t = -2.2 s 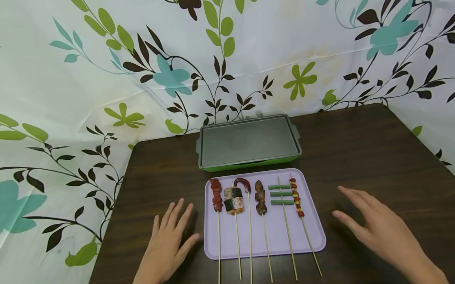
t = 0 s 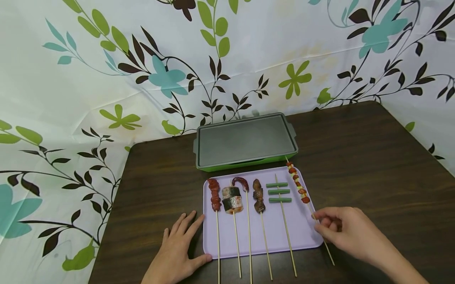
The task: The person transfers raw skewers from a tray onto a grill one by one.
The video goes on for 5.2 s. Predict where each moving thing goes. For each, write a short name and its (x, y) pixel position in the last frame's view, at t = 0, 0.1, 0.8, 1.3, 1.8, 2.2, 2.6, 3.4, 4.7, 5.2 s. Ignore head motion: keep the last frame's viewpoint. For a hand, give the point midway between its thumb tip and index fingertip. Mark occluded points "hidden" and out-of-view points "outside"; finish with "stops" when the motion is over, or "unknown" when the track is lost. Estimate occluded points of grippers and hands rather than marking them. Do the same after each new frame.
red and yellow chunk skewer: (301, 189) (300, 180) (287, 142) (287, 138) stops
right hand: (315, 226) (314, 216) (296, 168) (293, 161) (293, 159) (294, 160) (299, 165) (305, 207) (287, 236) (293, 234)

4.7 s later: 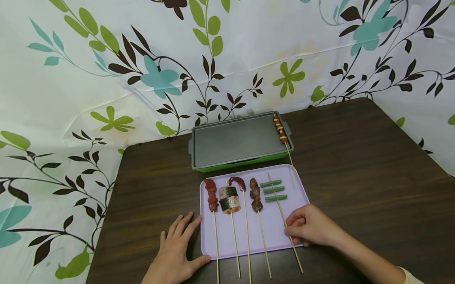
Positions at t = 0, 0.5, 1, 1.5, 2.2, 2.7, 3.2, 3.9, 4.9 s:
green bean skewer: (277, 198) (279, 193) (278, 180) (278, 161) (273, 140) (269, 136) stops
right hand: (285, 234) (290, 232) (289, 218) (288, 194) (278, 168) (274, 160) (273, 159) (274, 156) (277, 156)

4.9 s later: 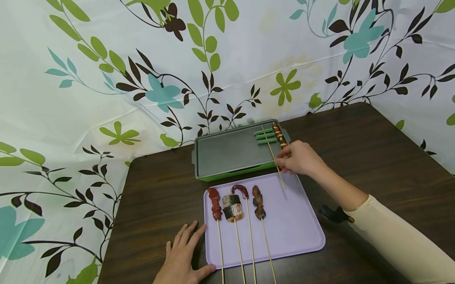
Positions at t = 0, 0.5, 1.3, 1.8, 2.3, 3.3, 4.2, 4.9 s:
brown meat skewer: (259, 209) (259, 209) (259, 209) (259, 209) (260, 209) (263, 208) (255, 196) (252, 162)
right hand: (277, 161) (278, 172) (272, 240) (267, 247) (266, 249) (277, 247) (271, 235) (263, 195)

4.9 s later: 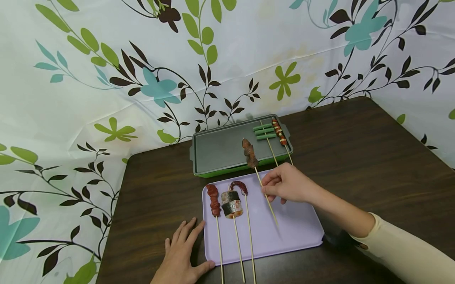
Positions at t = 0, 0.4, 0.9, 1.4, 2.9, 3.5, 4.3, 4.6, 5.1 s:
brown meat skewer: (251, 159) (252, 146) (251, 142) (251, 140) stops
right hand: (262, 192) (259, 174) (257, 165) (255, 163) (260, 171) (255, 227) (250, 250) (250, 250) (258, 246)

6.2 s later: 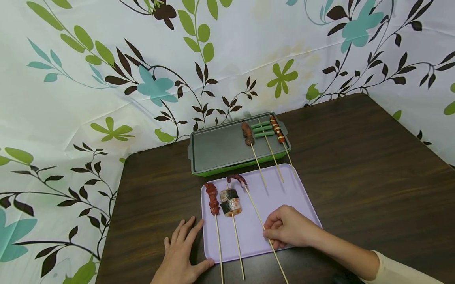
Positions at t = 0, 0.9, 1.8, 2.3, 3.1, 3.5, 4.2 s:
curved octopus tentacle skewer: (244, 183) (238, 156) (239, 137) (237, 136) stops
right hand: (264, 240) (255, 212) (247, 180) (244, 175) (244, 171) (244, 173) (254, 188)

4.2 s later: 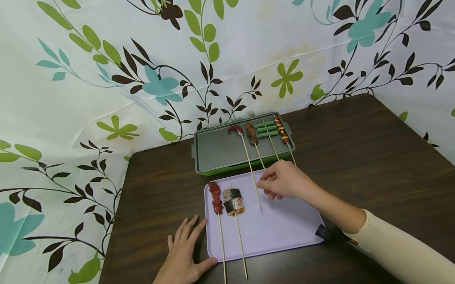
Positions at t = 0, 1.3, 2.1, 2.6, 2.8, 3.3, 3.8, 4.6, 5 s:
silver-skinned fish skewer: (235, 205) (235, 205) (236, 205) (237, 205) (238, 205) (239, 209) (230, 198) (234, 156) (232, 153)
right hand: (257, 188) (242, 243) (239, 247) (246, 245) (247, 245) (249, 253) (243, 245) (238, 186) (236, 180)

